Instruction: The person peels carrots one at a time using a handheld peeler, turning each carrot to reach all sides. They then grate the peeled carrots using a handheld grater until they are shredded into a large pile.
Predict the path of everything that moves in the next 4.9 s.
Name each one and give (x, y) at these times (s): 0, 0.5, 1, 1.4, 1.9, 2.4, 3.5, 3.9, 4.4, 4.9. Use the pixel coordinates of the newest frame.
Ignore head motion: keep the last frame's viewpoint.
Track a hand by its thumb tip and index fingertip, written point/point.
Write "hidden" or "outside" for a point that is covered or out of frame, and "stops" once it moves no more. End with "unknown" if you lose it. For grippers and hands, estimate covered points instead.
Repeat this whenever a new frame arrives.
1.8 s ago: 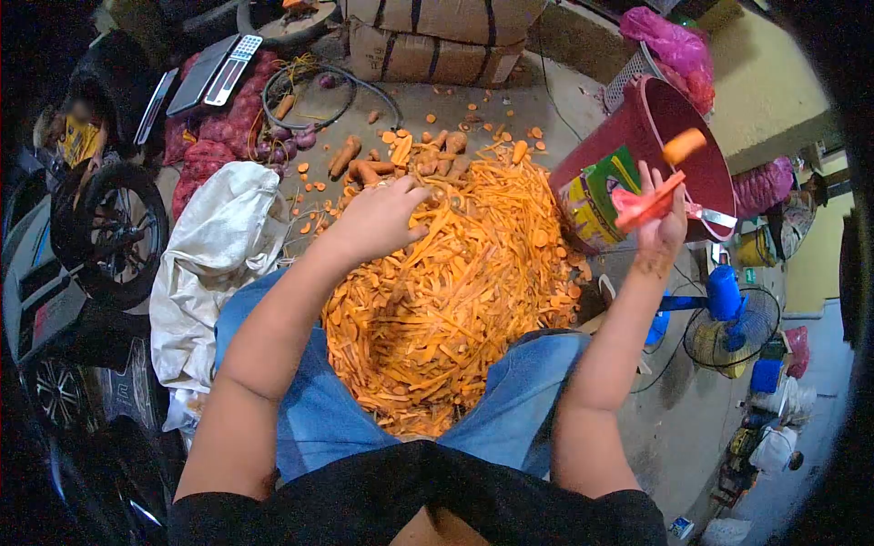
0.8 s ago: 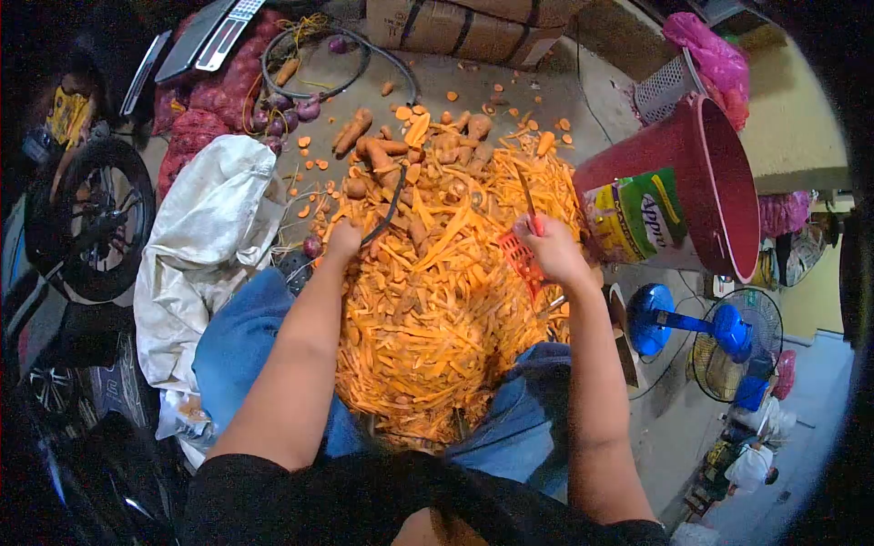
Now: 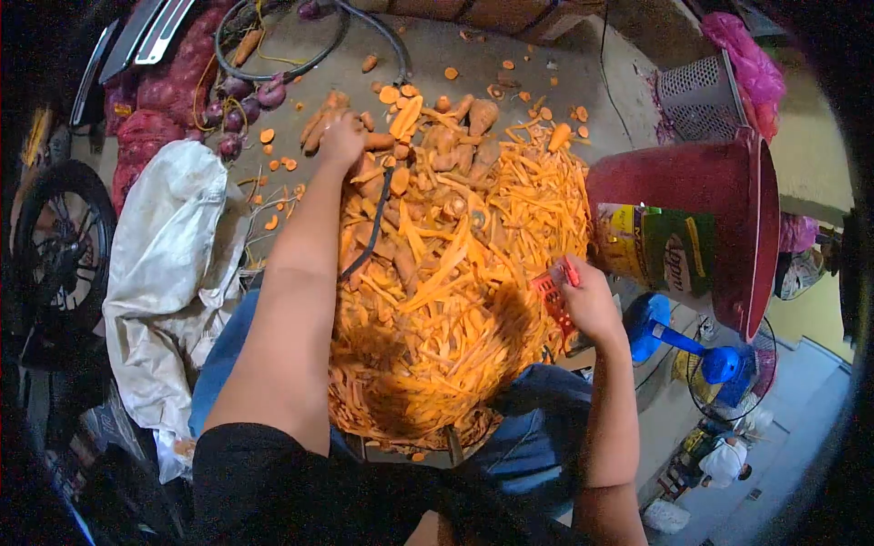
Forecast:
orange-red plastic peeler: (552, 302) (566, 296) (603, 304) (637, 382) (651, 399) (631, 386) (519, 506) (599, 441) (607, 434) (607, 440)
red-handled knife: (568, 269) (582, 264) (659, 258) (694, 374) (697, 398) (689, 384) (594, 486) (664, 433) (676, 425) (679, 432)
large thick carrot: (363, 168) (333, 163) (457, 133) (587, 408) outside (514, 525) (489, 505) (506, 484) (512, 514) (514, 508)
left hand: (359, 132)/(352, 120) (363, 152)/(366, 137) (432, 91)/(462, 107) (576, 317)/(591, 338) (525, 492)/(536, 489) (517, 460)/(533, 448) (505, 426)/(528, 431) (506, 424)/(520, 417) (516, 452)/(529, 444) (511, 447)/(526, 438)
right hand: (560, 279)/(561, 276) (576, 274)/(579, 270) (628, 265)/(619, 283) (689, 355)/(666, 360) (686, 387)/(670, 392) (678, 368)/(662, 368) (576, 494)/(571, 478) (656, 428)/(638, 419) (663, 422)/(646, 410) (672, 422)/(654, 420)

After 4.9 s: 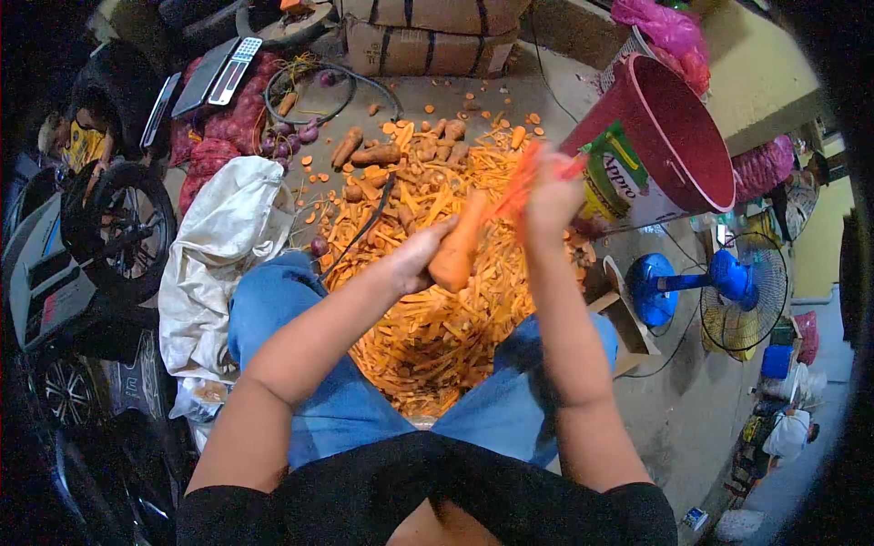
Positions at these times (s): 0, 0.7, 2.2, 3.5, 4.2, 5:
orange-red plastic peeler: (516, 186) (496, 194) (504, 189) (545, 170) (457, 226) (558, 164)
red-handled knife: (574, 165) (552, 170) (554, 166) (596, 162) (515, 177) (611, 163)
large thick carrot: (459, 243) (460, 261) (464, 272) (468, 257) (453, 264) (467, 254)
left hand: (455, 218)/(475, 233) (461, 221)/(480, 239) (462, 234)/(484, 253) (464, 229)/(481, 243) (448, 215)/(472, 227) (459, 225)/(479, 243)
right hand: (548, 149)/(539, 157) (531, 157)/(527, 166) (543, 151)/(537, 163) (568, 144)/(561, 155) (486, 173)/(487, 184) (589, 143)/(578, 153)

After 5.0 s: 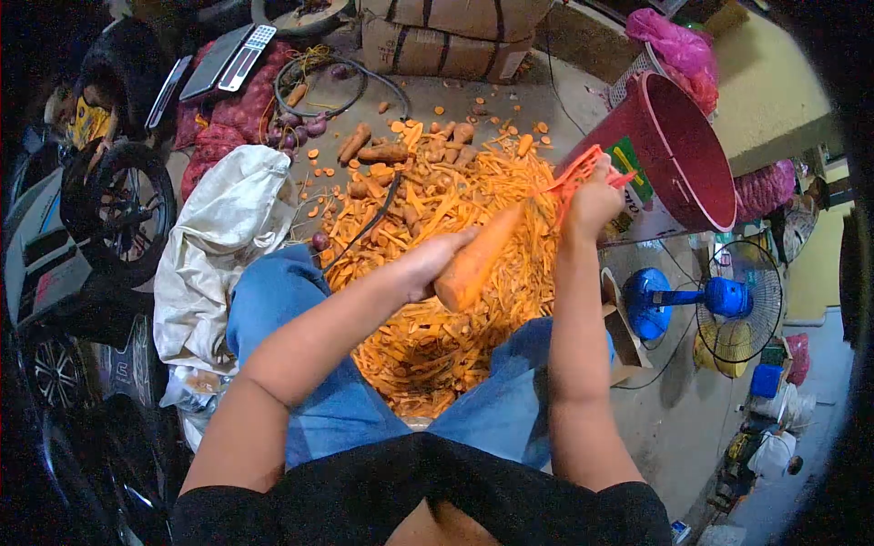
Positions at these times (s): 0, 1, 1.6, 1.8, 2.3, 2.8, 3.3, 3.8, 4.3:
orange-red plastic peeler: (572, 176) (567, 175) (580, 179) (472, 226) (469, 229) (477, 216) stops
red-handled knife: (623, 179) (614, 176) (632, 182) (535, 189) (534, 186) (541, 186) (536, 185) (541, 182) (544, 183)
large thick carrot: (478, 258) (478, 253) (478, 259) (455, 261) (451, 262) (453, 247) (453, 252) (452, 249) (456, 256)
left hand: (473, 229)/(490, 249) (474, 227)/(490, 238) (474, 230)/(492, 242) (461, 216)/(483, 227) (464, 216)/(487, 234) (461, 213)/(482, 231) (462, 211)/(484, 223) (463, 211)/(484, 226) (467, 216)/(489, 228)
right hand: (603, 158)/(592, 166) (601, 158)/(592, 165) (612, 161)/(603, 167) (522, 170)/(516, 179) (506, 176)/(503, 188) (534, 168)/(524, 180) (512, 172)/(506, 178) stops

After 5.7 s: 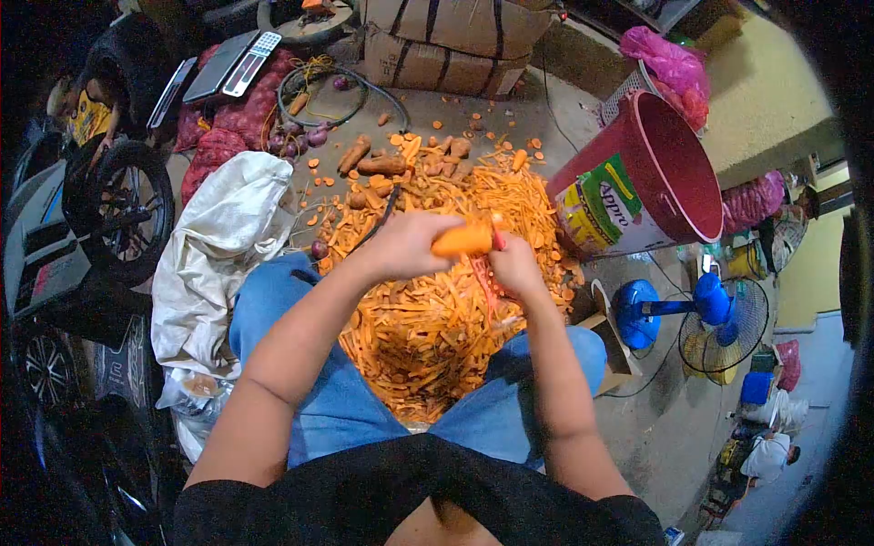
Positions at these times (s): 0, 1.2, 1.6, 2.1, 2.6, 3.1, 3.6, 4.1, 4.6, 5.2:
orange-red plastic peeler: (485, 280) (475, 260) (471, 268) (472, 267) (493, 246) (542, 229) (576, 223) (566, 231) (548, 232) (537, 224)
red-handled knife: (497, 229) (473, 211) (470, 216) (478, 221) (533, 192) (581, 200) (641, 200) (608, 188) (583, 189) (570, 183)
large thick carrot: (462, 240) (447, 203) (452, 205) (458, 211) (443, 219) (513, 185) hidden hidden hidden hidden
left hand: (455, 261)/(456, 234) (438, 228)/(438, 201) (437, 227)/(434, 203) (443, 228)/(439, 203) (431, 240)/(430, 212) (437, 224)/(425, 184) (432, 237)/(420, 223) (412, 227)/(406, 231) (423, 175)/(417, 166) (403, 230)/(399, 229)
right hand: (488, 243)/(486, 243) (471, 233)/(480, 227) (473, 231)/(481, 237) (477, 234)/(481, 236) (499, 202)/(484, 211) (557, 196)/(544, 205) (608, 192)/(598, 188) (580, 191)/(576, 196) (561, 195)/(555, 200) (548, 191)/(543, 195)

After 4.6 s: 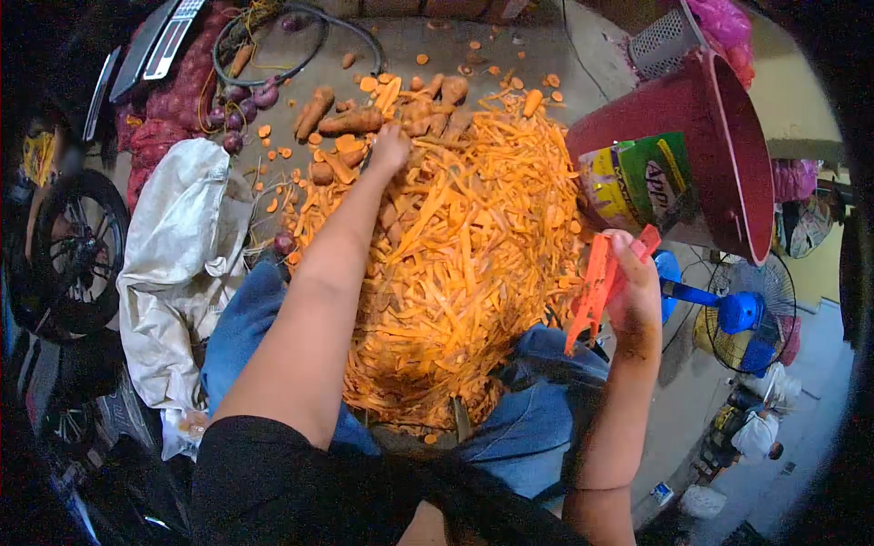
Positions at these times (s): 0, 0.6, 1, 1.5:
orange-red plastic peeler: (591, 291) (575, 270) (583, 294) (570, 329)
red-handled knife: (655, 229) (636, 210) (654, 224) (646, 263)
small carrot piece: hidden (393, 233) (399, 231) (440, 347)
left hand: (403, 138)/(395, 124) (379, 226)/(374, 220) (392, 215)/(395, 201) (442, 371)/(465, 336)
right hand: (621, 235)/(607, 234) (600, 219)/(589, 219) (606, 240)/(598, 244) (606, 277)/(595, 281)

